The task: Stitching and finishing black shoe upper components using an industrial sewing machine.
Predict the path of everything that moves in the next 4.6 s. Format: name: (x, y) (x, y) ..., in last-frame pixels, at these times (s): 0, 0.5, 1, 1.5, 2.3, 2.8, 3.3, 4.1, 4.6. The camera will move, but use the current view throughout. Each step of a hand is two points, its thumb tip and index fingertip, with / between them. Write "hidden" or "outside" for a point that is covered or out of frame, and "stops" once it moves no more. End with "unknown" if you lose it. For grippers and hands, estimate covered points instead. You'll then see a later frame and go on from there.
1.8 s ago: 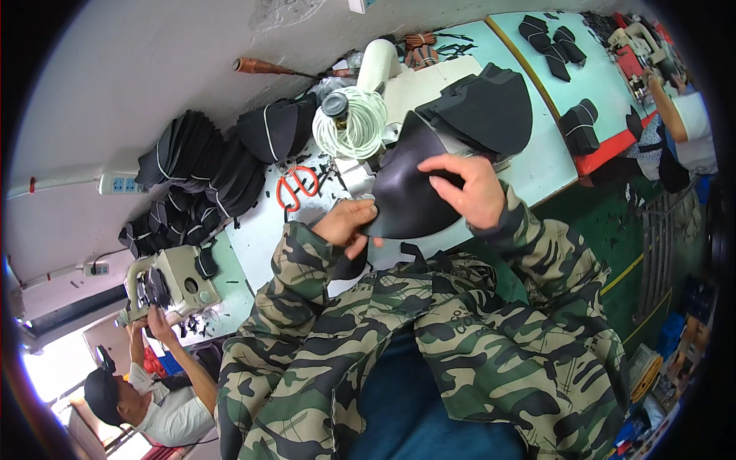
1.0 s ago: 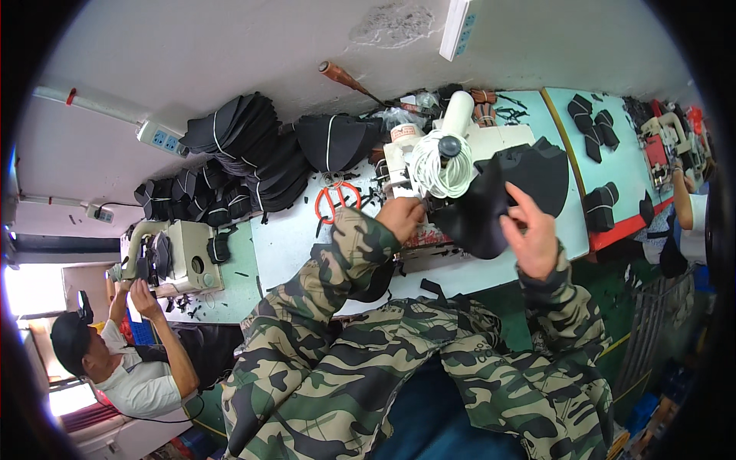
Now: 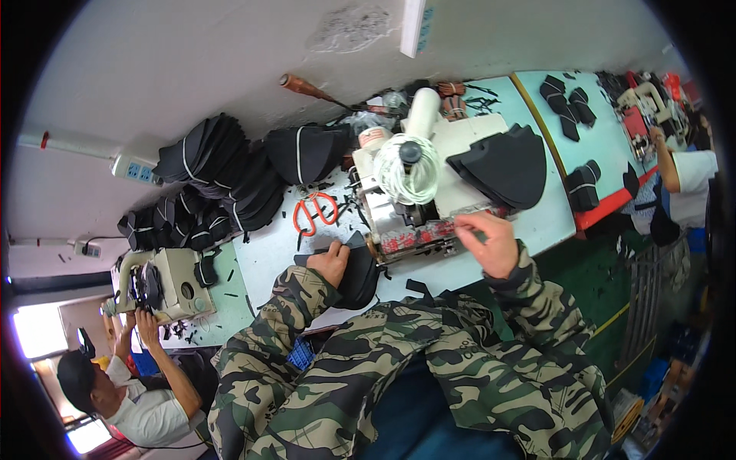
black shoe upper piece: (354, 274) (372, 266) (419, 246) (437, 236) (456, 209) (511, 160) stops
black shoe upper piece: hidden hidden (392, 283) (392, 283) (392, 283) (392, 283) (380, 264) (445, 228) (412, 262)
left hand: (341, 260)/(347, 248) (368, 231)/(364, 231) (394, 217)/(386, 215) (385, 236)/(394, 245) (382, 209)/(381, 224) (336, 256)/(333, 246) (369, 231)/(367, 231) (392, 242)/(400, 255) (378, 229)/(373, 234)
right hand: (463, 232)/(461, 220) (397, 261)/(390, 251) (428, 237)/(421, 223) (462, 222)/(457, 211) (483, 209)/(490, 168) (479, 200)/(483, 181) (400, 264)/(392, 251) (458, 226)/(451, 211) (411, 285)/(400, 267)

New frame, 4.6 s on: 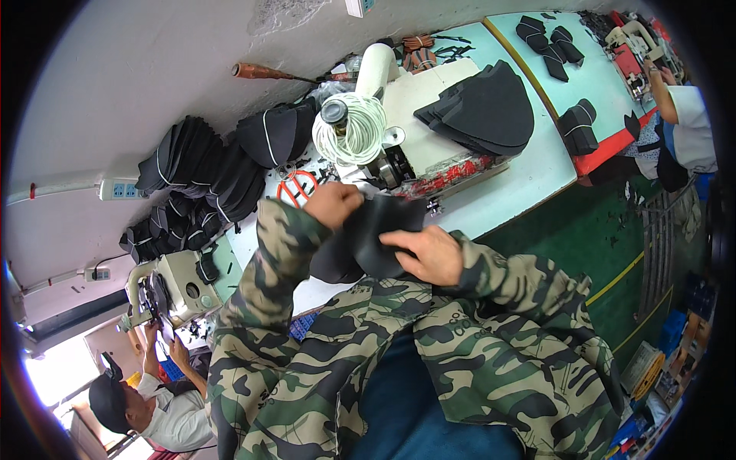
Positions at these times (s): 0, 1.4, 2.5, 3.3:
black shoe upper piece: (385, 233) (492, 107) stops
black shoe upper piece: (333, 262) (342, 246) (404, 206) (409, 183)
left hand: (360, 199)/(357, 205) (328, 229)/(326, 224) (376, 186)/(368, 181) (372, 179)/(368, 194)
right hand: (400, 256)/(385, 238) (498, 143)/(495, 125) (417, 195)/(407, 183) (436, 203)/(419, 177)

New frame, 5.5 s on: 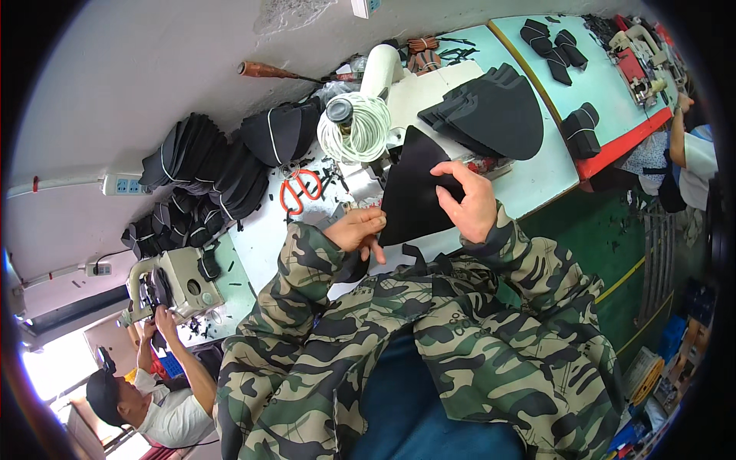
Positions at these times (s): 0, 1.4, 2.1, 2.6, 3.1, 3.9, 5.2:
black shoe upper piece: (414, 195) (501, 109) (496, 112) (496, 112) (496, 112) hidden hidden
black shoe upper piece: (350, 269) (350, 269) (347, 229) (421, 182) (389, 216) (502, 117) (502, 117)
black shoe upper piece: hidden hidden hidden (347, 262) (347, 262) (346, 248) (374, 236)
left hand: (382, 219)/(383, 231) (335, 235)/(328, 220) (353, 189)/(354, 187) (379, 204)/(387, 207) (370, 178)/(369, 192) (335, 238)/(329, 224) (364, 218)/(364, 213)
right hand: (443, 190)/(437, 171) (503, 156)/(499, 145) (384, 217)/(377, 206) (439, 174)/(428, 160) (399, 233)/(391, 217) (449, 192)/(443, 180) (394, 229)/(384, 221)

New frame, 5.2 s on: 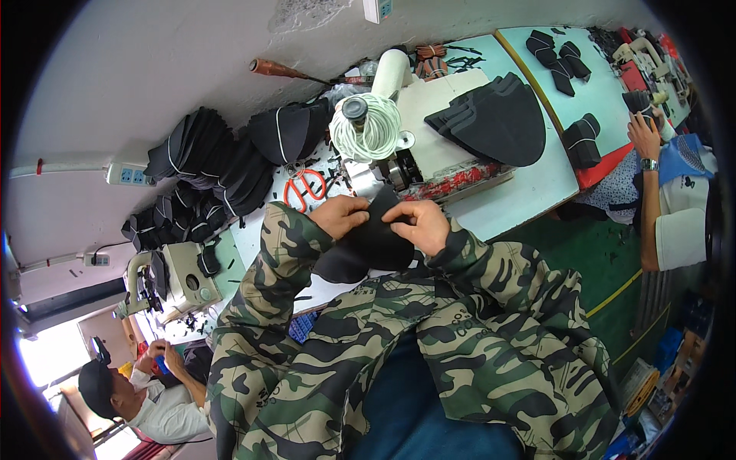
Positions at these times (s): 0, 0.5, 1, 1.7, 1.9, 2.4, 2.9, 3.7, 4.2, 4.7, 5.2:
black shoe upper piece: (377, 236) (351, 229) (427, 192) (438, 167) (530, 95) (500, 118) (500, 118) (500, 118) (500, 118) hidden hidden
black shoe upper piece: (338, 267) (338, 267) (338, 267) (338, 267) (338, 267) (348, 256) (354, 224) (415, 199) (384, 217) (529, 118) (513, 117)
left hand: (367, 218)/(368, 214) (365, 191)/(359, 189) (378, 206)/(386, 216) (377, 177)/(375, 194) (337, 209)/(328, 203) (344, 249)/(347, 242) (355, 187)/(354, 188) (375, 212)/(383, 222) (367, 179)/(374, 189) (335, 180)/(327, 185) (328, 236)/(325, 228)
right hand: (397, 231)/(387, 222) (379, 232)/(371, 211) (444, 181)/(431, 167) (466, 178)/(470, 123) (560, 130)/(556, 102) (433, 212)/(429, 196) (388, 212)/(382, 200) (445, 199)/(434, 184) (405, 243)/(396, 226) (530, 137)/(537, 99) (484, 153)/(489, 137)

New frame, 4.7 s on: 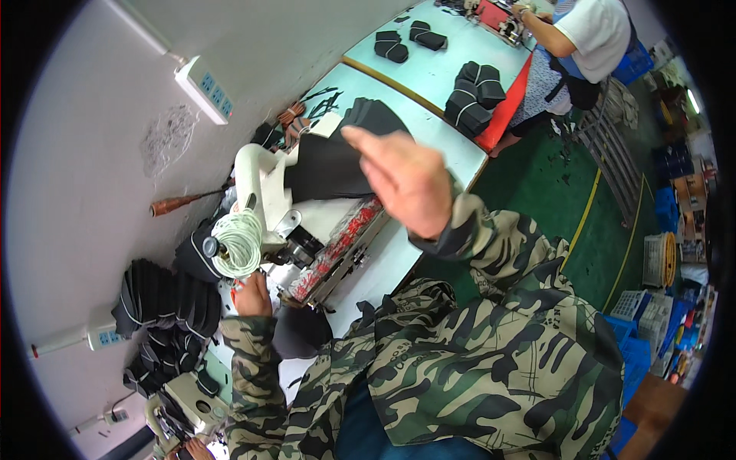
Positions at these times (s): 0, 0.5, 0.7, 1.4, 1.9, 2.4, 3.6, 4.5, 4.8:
black shoe upper piece: (328, 168) (363, 143) (350, 155) (350, 155) (350, 155) (350, 155) hidden hidden hidden
black shoe upper piece: (301, 331) (303, 333) (298, 347) (303, 294) (323, 271) (317, 257) (355, 151) stops
black shoe upper piece: hidden hidden hidden (288, 345) (288, 345) (288, 345) (281, 319) (315, 278) (302, 296)
left hand: (262, 276)/(259, 282) (287, 321)/(282, 315) (295, 339)/(297, 335) (292, 261)/(283, 262) (298, 284)/(311, 292) (294, 261)/(298, 271) (277, 282)/(279, 283) (295, 282)/(308, 289) (288, 262)/(296, 272)
right hand: (374, 161)/(354, 126) (365, 187)/(360, 170) (329, 301)/(316, 294) (326, 282)/(316, 275) (343, 251)/(329, 243) (338, 258)/(309, 233) (313, 297)/(307, 288) (345, 260)/(329, 253) (336, 298)/(314, 286)

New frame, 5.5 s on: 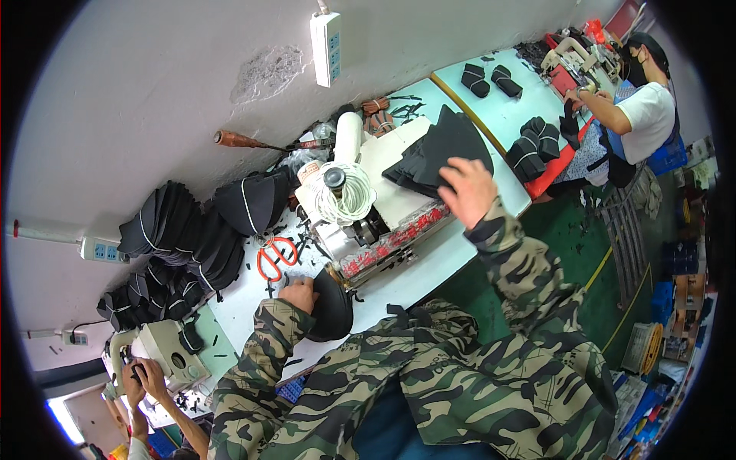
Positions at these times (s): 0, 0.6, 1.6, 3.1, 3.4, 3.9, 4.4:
black shoe upper piece: (446, 152) (453, 168) (453, 168) hidden hidden hidden hidden
black shoe upper piece: (328, 308) (340, 305) (385, 258) (448, 166) stops
black shoe upper piece: hidden hidden (331, 327) (328, 321) (332, 304) (365, 277) (365, 289)
left hand: (317, 298)/(308, 287) (332, 282)/(331, 282) (344, 280)/(351, 284) (331, 322)/(320, 319) (323, 269)/(320, 270) (344, 251)/(333, 253) (328, 257)/(335, 268)
right hand: (446, 190)/(445, 173) (371, 300)/(358, 287) (402, 241)/(391, 233) (397, 278)/(389, 265) (354, 301)/(342, 288) (384, 266)/(371, 258) (381, 304)/(366, 291)

